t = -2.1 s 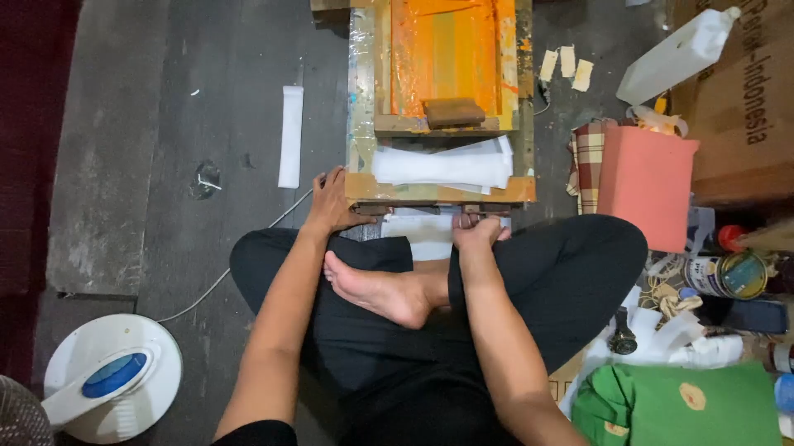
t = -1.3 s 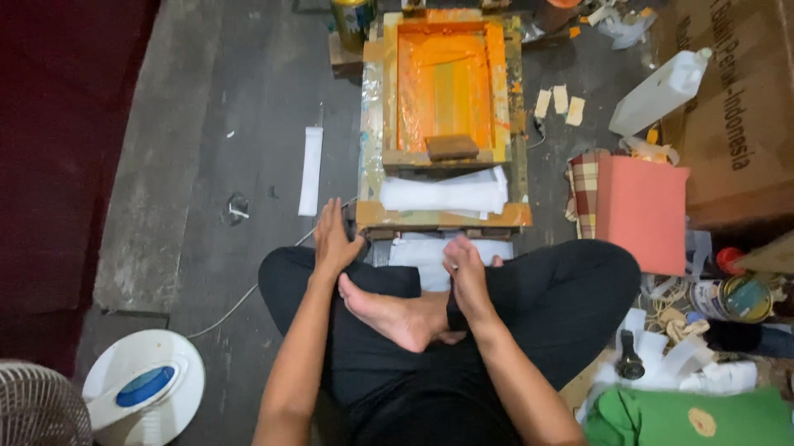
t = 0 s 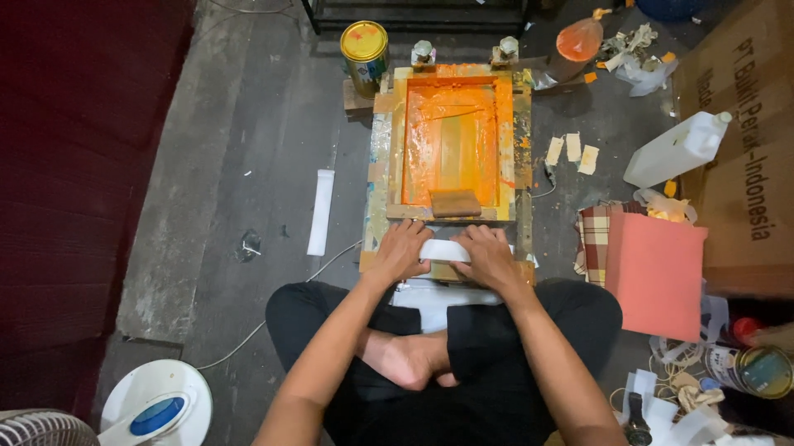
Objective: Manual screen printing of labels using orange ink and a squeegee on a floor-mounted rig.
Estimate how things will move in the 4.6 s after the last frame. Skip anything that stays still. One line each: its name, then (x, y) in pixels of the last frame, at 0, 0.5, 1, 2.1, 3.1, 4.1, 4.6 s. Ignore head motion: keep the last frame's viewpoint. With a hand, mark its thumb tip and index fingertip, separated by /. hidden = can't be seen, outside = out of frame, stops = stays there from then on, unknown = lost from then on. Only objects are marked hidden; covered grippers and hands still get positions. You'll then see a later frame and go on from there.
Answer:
wooden squeegee: (454, 203) (454, 203) (452, 197) (497, 169) stops
left hand: (428, 262)/(428, 238) (426, 260)/(424, 232) (409, 248)/(407, 226) (392, 221)/(396, 200) (393, 218)/(397, 203) (380, 215)/(396, 201) (426, 242)/(426, 234)
right hand: (455, 266)/(454, 244) (474, 233)/(476, 228) (470, 193)/(475, 192) (496, 175)/(513, 157) (449, 247)/(453, 236) (448, 246)/(453, 241) (447, 239)/(451, 238)

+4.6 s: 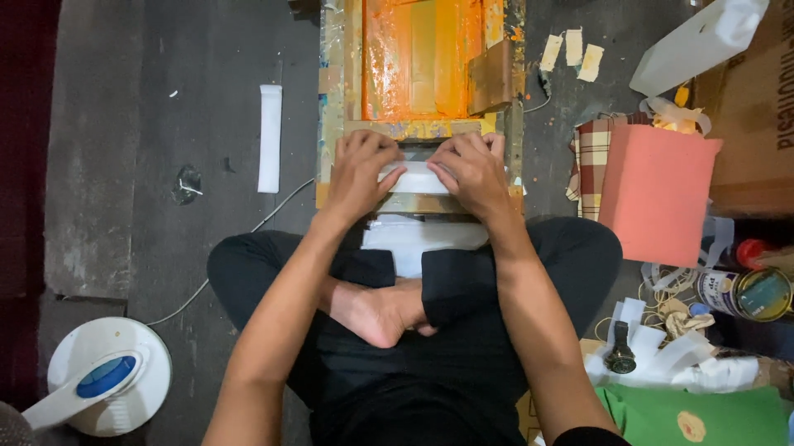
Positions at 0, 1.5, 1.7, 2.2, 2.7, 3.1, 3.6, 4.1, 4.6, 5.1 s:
orange-inked screen frame: (422, 56) (422, 33) (423, 29) outside outside outside outside outside outside (413, 11)
translucent white label strip: (416, 171) (466, 200) (459, 228) (440, 150) (428, 105) (428, 94) (431, 82) (429, 84) (429, 88) hidden
left hand: (405, 169)/(404, 159) (365, 140)/(366, 121) (364, 136)/(362, 118) (351, 74)/(347, 51) (346, 36)/(344, 12) outside outside (348, 7)/outside (348, 18)/outside (363, 115)/(359, 94)
right hand: (429, 164)/(434, 163) (462, 180)/(463, 163) (452, 211)/(446, 200) (446, 144)/(440, 128) (436, 140)/(436, 120) (426, 187)/(431, 147) (429, 142)/(434, 107) (424, 132)/(431, 97) (426, 136)/(430, 96) (489, 165)/(477, 154)

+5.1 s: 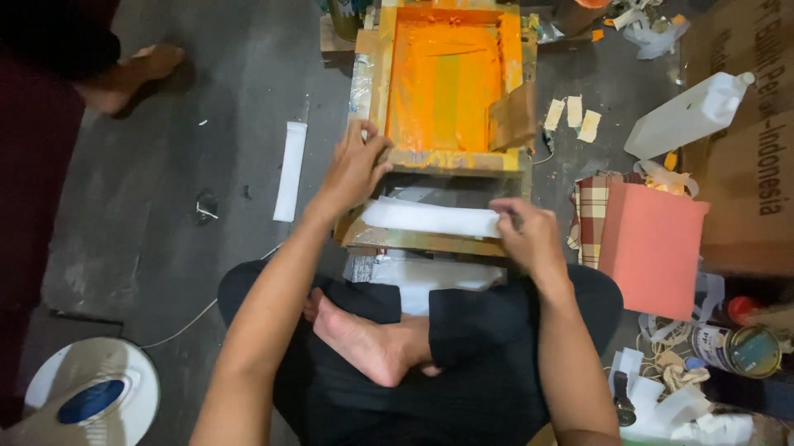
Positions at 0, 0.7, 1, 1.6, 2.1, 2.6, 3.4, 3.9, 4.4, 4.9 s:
wooden squeegee: (512, 119) (501, 139) (478, 116) (449, 74) (446, 151) (443, 167) (445, 93) (447, 160) (446, 163) (450, 75)
left hand: (389, 165)/(388, 147) (391, 186)/(392, 168) (398, 184)/(391, 153) (396, 193)/(388, 157) (397, 192)/(389, 161) (380, 182)/(390, 160) stops
right hand: (503, 218)/(492, 207) (498, 145)/(519, 147) (483, 124)/(490, 111) (454, 78)/(448, 64) (453, 164)/(443, 149) (454, 177)/(443, 162) (447, 95)/(441, 86) (450, 164)/(442, 157) (455, 171)/(443, 159) (453, 82)/(450, 65)

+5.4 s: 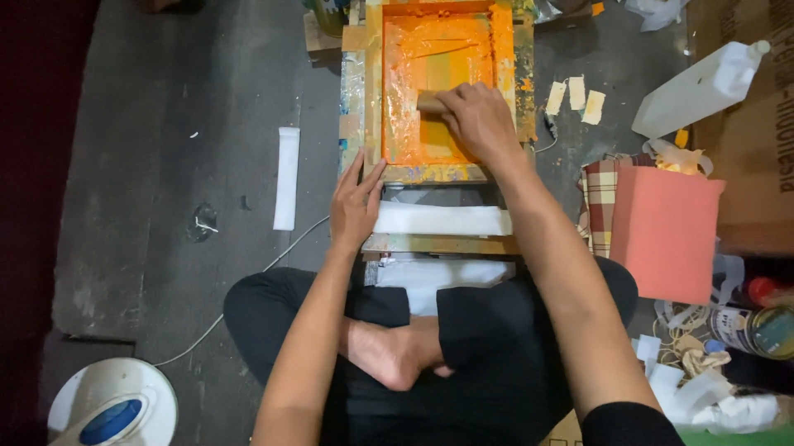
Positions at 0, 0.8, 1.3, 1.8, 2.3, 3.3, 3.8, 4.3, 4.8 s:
wooden squeegee: (442, 103) (445, 164) (445, 116) (436, 70) (440, 132) (439, 166) (434, 75) (432, 103) (438, 157)
right hand: (444, 110)/(442, 94) (453, 174)/(442, 159) (456, 128)/(444, 111) (441, 79)/(434, 61) (448, 142)/(437, 129) (450, 175)/(438, 157) (444, 84)/(432, 64) (437, 110)/(430, 100) (447, 169)/(437, 150)

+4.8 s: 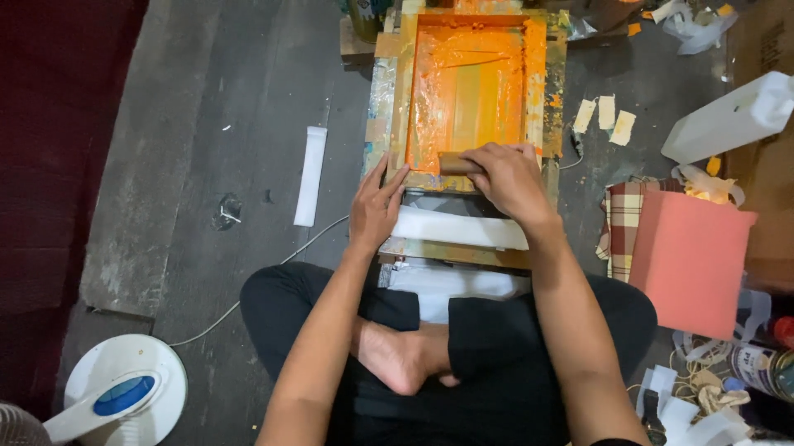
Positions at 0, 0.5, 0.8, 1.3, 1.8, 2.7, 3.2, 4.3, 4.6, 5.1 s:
wooden squeegee: (463, 164) (464, 170) (464, 168) (466, 81) (465, 115) (463, 171) (464, 170) (464, 131) (465, 162) (467, 171)
right hand: (471, 176)/(462, 157) (476, 182)/(464, 162) (478, 180)/(463, 160) (475, 89)/(466, 72) (476, 125)/(463, 111) (477, 182)/(464, 162) (477, 182)/(464, 161) (475, 145)/(462, 130) (476, 176)/(464, 158) (479, 184)/(468, 164)

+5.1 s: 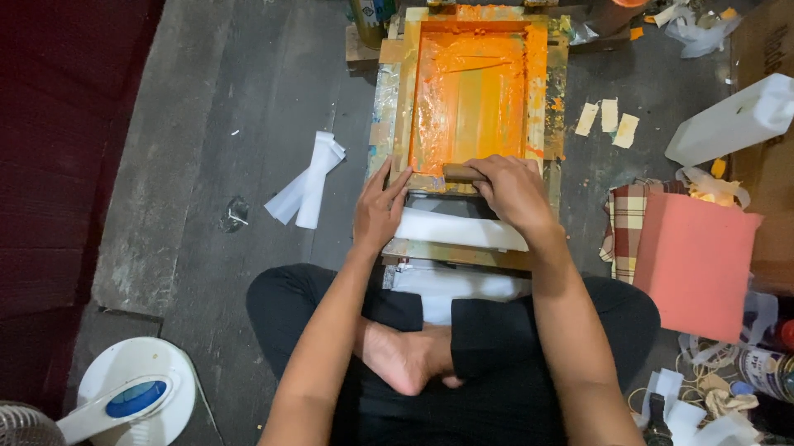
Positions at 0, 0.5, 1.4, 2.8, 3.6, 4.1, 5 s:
wooden squeegee: (468, 172) (468, 107) (469, 150) (468, 116) (469, 145) (472, 172) (475, 106)
right hand: (480, 185)/(469, 165) (482, 123)/(470, 101) (479, 162)/(468, 145) (478, 130)/(466, 109) (475, 156)/(465, 140) (482, 186)/(469, 164) (481, 119)/(472, 101)

